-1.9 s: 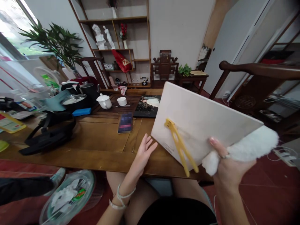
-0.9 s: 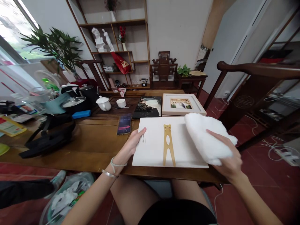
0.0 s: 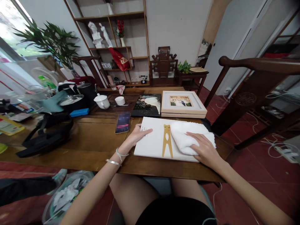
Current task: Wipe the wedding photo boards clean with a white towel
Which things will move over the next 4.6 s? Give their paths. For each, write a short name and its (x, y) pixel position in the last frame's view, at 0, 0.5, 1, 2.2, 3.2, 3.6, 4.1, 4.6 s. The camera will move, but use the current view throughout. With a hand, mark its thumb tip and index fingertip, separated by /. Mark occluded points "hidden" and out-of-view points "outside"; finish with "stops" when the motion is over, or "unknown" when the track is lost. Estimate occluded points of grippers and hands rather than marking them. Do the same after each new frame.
white-backed photo board with yellow stand: (168, 139) (166, 142) (168, 145) (163, 143) stops
white towel: (191, 137) (189, 136) (189, 135) (191, 149) (188, 140) (185, 125) (192, 148) (185, 140)
left hand: (152, 130)/(146, 126) (151, 137)/(144, 127) (151, 138)/(148, 130) (149, 137)/(152, 129) stops
right hand: (196, 150)/(189, 150) (194, 148)/(186, 146) (195, 148)/(185, 145) (195, 164)/(186, 164) (196, 153)/(186, 152) (186, 133)/(179, 130) (196, 160)/(188, 159) (182, 155)/(174, 150)

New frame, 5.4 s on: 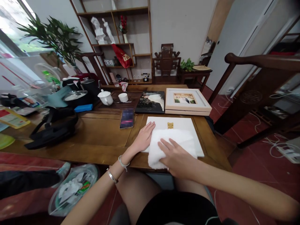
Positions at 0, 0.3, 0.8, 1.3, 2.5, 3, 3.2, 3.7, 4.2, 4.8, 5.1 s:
white towel: (171, 145) (170, 128) (174, 145) (171, 130) (184, 123) (200, 150) (194, 132) (195, 140) (190, 125) stops
right hand: (166, 164)/(161, 159) (166, 142)/(161, 136) (171, 165)/(164, 160) (169, 145)/(163, 141) (181, 123)/(175, 122) (207, 158)/(193, 156) (196, 139)/(187, 137) (198, 156)/(190, 155) (190, 137)/(182, 133) (192, 138)/(184, 136) (192, 140)/(183, 137)

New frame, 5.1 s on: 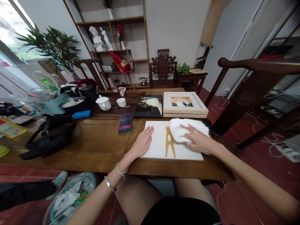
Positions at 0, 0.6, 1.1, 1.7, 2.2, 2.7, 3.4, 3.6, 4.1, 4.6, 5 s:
white towel: (187, 131) (188, 130) (197, 151) (182, 137) (180, 134) (174, 137) (169, 140) (169, 130) (169, 138) (153, 123) (186, 127)
right hand: (190, 143)/(182, 141) (187, 134)/(182, 133) (201, 158)/(191, 156) (182, 153)/(173, 150) (182, 148)/(173, 146) (171, 152)/(166, 148) (165, 156)/(162, 152) (164, 143)/(161, 138) (168, 149)/(163, 146) (148, 124)/(149, 126) (182, 127)/(176, 126)

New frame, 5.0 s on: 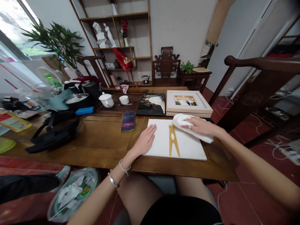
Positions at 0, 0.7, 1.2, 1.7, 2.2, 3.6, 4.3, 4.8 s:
white towel: (190, 126) (191, 126) (199, 147) (193, 135) (191, 130) (180, 130) (174, 137) (174, 150)
right hand: (185, 126)/(179, 125) (188, 132)/(183, 130) (204, 160)/(195, 159) (191, 147)/(183, 142) (186, 137)/(180, 134) (175, 134)/(173, 135) (173, 151)/(167, 148) (168, 172)/(164, 167)

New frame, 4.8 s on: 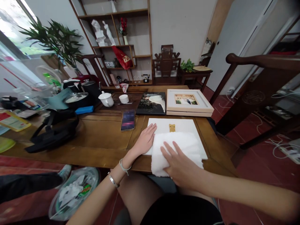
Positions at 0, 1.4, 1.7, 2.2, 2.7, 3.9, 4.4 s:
white towel: (174, 150) (197, 142) (195, 139) (196, 142) (190, 128) (202, 154) (183, 127)
right hand: (168, 172)/(165, 167) (199, 150)/(194, 151) (193, 145)/(190, 146) (199, 158)/(189, 157) (188, 139)/(183, 137) (208, 164)/(202, 166) (176, 136)/(172, 135)

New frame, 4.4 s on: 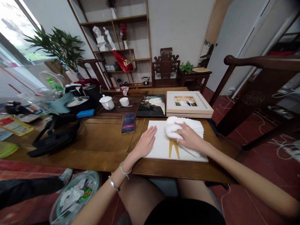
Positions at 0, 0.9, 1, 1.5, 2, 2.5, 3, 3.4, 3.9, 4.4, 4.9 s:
white towel: (183, 129) (172, 144) (174, 153) (170, 139) (173, 130) (168, 125) (199, 152) (191, 128) (195, 139) (171, 123) (182, 123)
right hand: (176, 139)/(172, 137) (169, 164)/(166, 159) (172, 175)/(169, 169) (164, 156)/(162, 150) (167, 136)/(165, 136) (166, 128)/(164, 130) (207, 166)/(203, 170) (186, 137)/(185, 136) (196, 151)/(197, 153) (162, 124)/(169, 127) (171, 122)/(174, 125)

